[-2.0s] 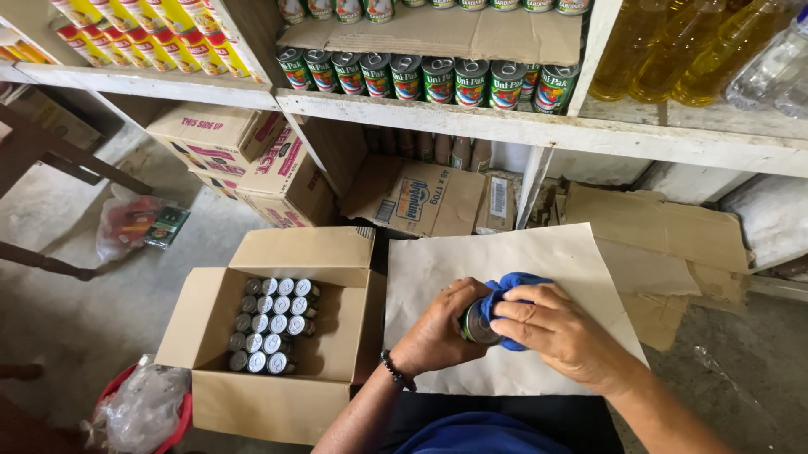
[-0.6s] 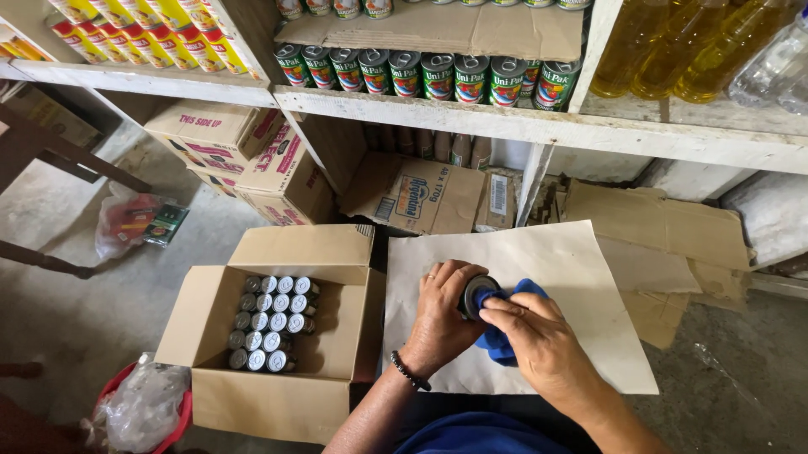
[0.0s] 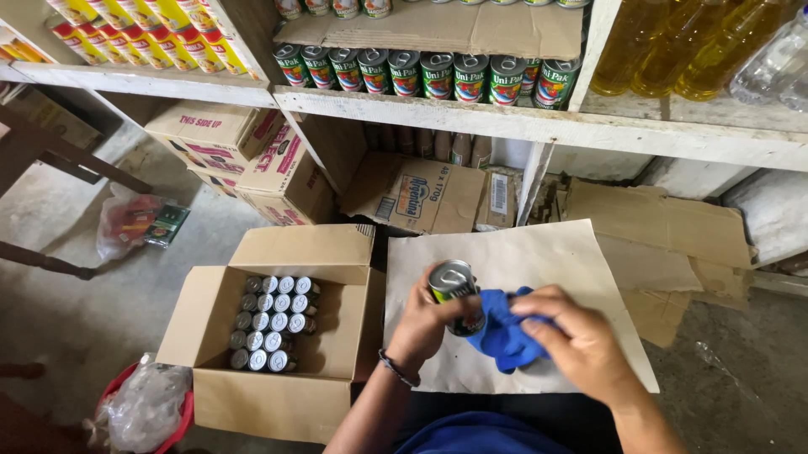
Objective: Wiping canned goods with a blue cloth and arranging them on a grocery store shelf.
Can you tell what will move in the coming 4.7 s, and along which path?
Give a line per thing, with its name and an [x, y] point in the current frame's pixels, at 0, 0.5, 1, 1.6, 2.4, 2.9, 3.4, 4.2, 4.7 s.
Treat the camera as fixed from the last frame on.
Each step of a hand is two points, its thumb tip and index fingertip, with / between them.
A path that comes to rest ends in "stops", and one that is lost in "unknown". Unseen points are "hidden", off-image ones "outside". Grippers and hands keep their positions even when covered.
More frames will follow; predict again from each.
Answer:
green Uni-Pak sardine can: [456, 295] [466, 313] [455, 291] [466, 302] [447, 273] [462, 291] [466, 286] [450, 282] [450, 281]
blue cloth: [508, 328] [512, 301] [505, 303] [493, 315] [490, 329] [483, 318] [491, 318] [469, 331] [473, 328]
left hand: [473, 304]/[465, 270] [429, 261]/[478, 267] [419, 262]/[461, 264] [451, 277]/[467, 263] [415, 252]/[439, 266] [446, 261]/[470, 280] [461, 267]/[475, 267] [420, 256]/[449, 262] [422, 257]/[460, 268]
right hand: [523, 332]/[515, 310] [469, 320]/[461, 286] [460, 337]/[443, 310] [491, 272]/[476, 245] [454, 316]/[451, 286] [489, 265]/[476, 238] [494, 255]/[478, 236] [472, 311]/[476, 269] [484, 298]/[479, 258]

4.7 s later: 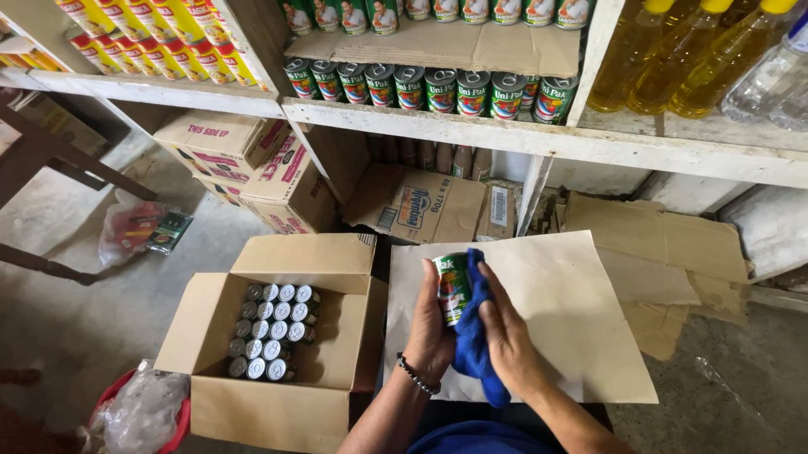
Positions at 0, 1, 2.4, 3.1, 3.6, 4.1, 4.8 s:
green Uni-Pak sardine can: [453, 289] [451, 289] [475, 236] [442, 105] [431, 23] outside outside
blue cloth: [477, 330] [475, 328] [494, 318] stops
left hand: [426, 264]/[463, 275] [434, 265]/[465, 272] [472, 266]/[467, 217] [447, 156]/[426, 112] [439, 68]/[417, 34] [427, 32]/[411, 14] [421, 29]/[409, 4]
right hand: [486, 306]/[481, 266] [476, 320]/[466, 282] [486, 274]/[482, 238] [449, 138]/[448, 105] [426, 59]/[438, 32] [430, 33]/[437, 14] [427, 26]/[435, 9]

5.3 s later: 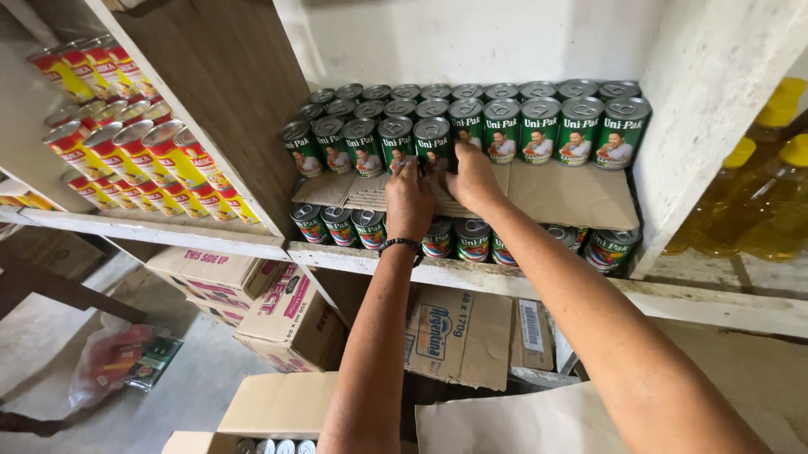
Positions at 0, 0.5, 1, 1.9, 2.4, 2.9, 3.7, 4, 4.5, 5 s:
green Uni-Pak sardine can: [433, 146] [432, 167] stops
left hand: [428, 181]/[418, 157] [483, 368]/[480, 340] outside outside outside outside outside outside outside outside
right hand: [437, 175]/[451, 158] [509, 338]/[511, 302] outside outside outside outside outside outside outside outside

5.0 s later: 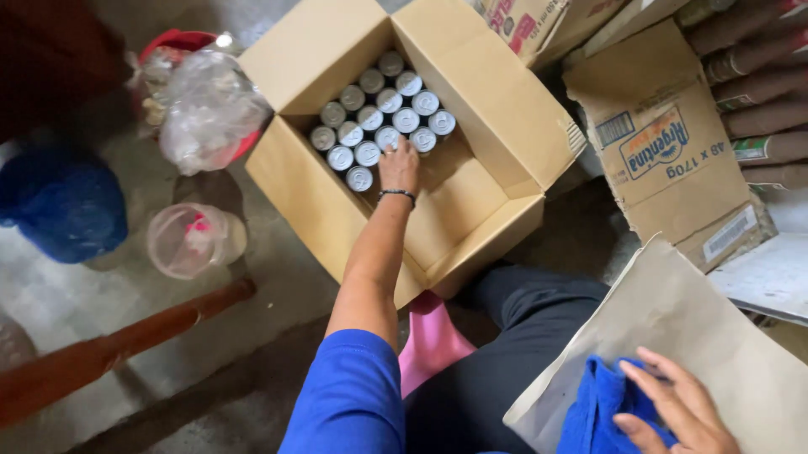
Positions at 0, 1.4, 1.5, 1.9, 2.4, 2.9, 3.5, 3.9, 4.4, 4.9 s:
blue cloth: [609, 414] outside outside outside outside outside outside outside outside outside
green Uni-Pak sardine can: [400, 164] [568, 265] [649, 319] outside outside outside outside outside outside outside
left hand: [410, 153]/[408, 145] [523, 209]/[578, 221] [595, 244]/[668, 273] outside outside outside outside outside outside outside
right hand: [619, 425]/[625, 375] outside/[665, 425] outside/[692, 435] outside/[787, 452] outside outside outside outside/[632, 427] outside outside

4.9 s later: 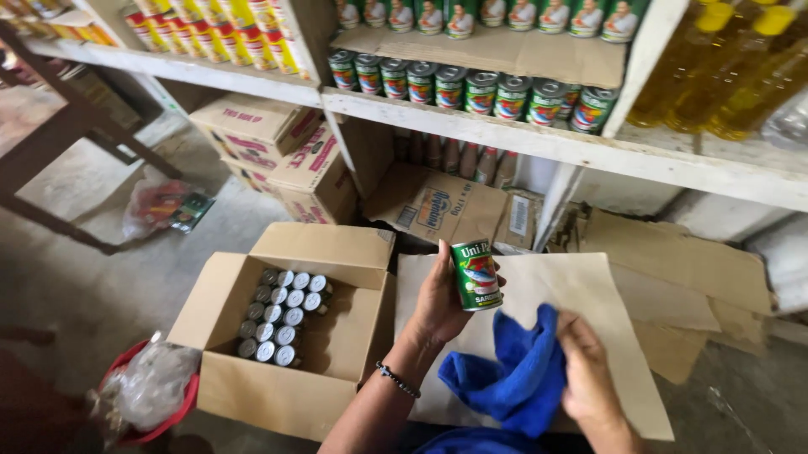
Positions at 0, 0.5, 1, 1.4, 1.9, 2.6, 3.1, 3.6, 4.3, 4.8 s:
blue cloth: [515, 372] [555, 324] [549, 325] [537, 331] [516, 347] [535, 339] [537, 331] [535, 337] [546, 332] [535, 346]
green Uni-Pak sardine can: [476, 275] [494, 294] [487, 280] [496, 303] [492, 284] [498, 294] [511, 281] [518, 279] [527, 277] hidden
left hand: [438, 241]/[486, 253] [478, 263]/[505, 270] [449, 264]/[489, 258] [481, 273]/[506, 276] [465, 254]/[487, 265] [476, 265]/[504, 285] [506, 244]/[513, 244] [502, 231]/[515, 245] [504, 238]/[519, 254] [502, 245]/[519, 253]
right hand: [559, 327]/[551, 325] [497, 293]/[515, 251] [477, 320]/[473, 278] [523, 262]/[508, 222] [526, 284]/[505, 249] [528, 265]/[526, 223] [541, 238]/[535, 208] [502, 277]/[512, 235] [560, 239]/[533, 246] [520, 265]/[535, 222]

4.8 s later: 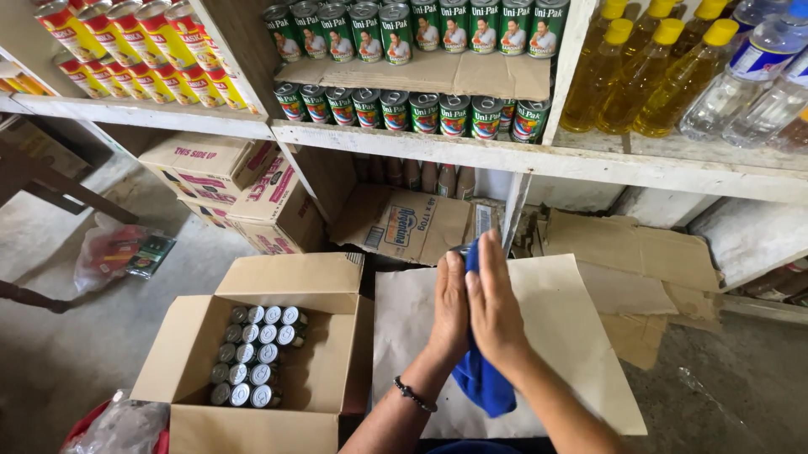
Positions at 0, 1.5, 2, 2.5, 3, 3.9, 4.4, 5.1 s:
blue cloth: [482, 353] [499, 337] [489, 316] [492, 340] [497, 342] [491, 341] [499, 344] [492, 341]
green Uni-Pak sardine can: hidden [480, 286] [452, 271] [472, 295] [478, 294] [468, 292] [478, 300] [440, 277]
left hand: [454, 257]/[472, 263] [458, 256]/[479, 258] [434, 260]/[462, 271] [442, 266]/[471, 283] [467, 271]/[477, 274] [440, 268]/[459, 287] [451, 267]/[470, 278] [400, 251]/[445, 248]
right hand: [472, 274]/[480, 232] [505, 257]/[490, 231] [456, 320]/[453, 284] [501, 269]/[480, 273] [500, 266]/[476, 260] [495, 275]/[475, 256] [498, 269]/[482, 257] [524, 311]/[502, 291]

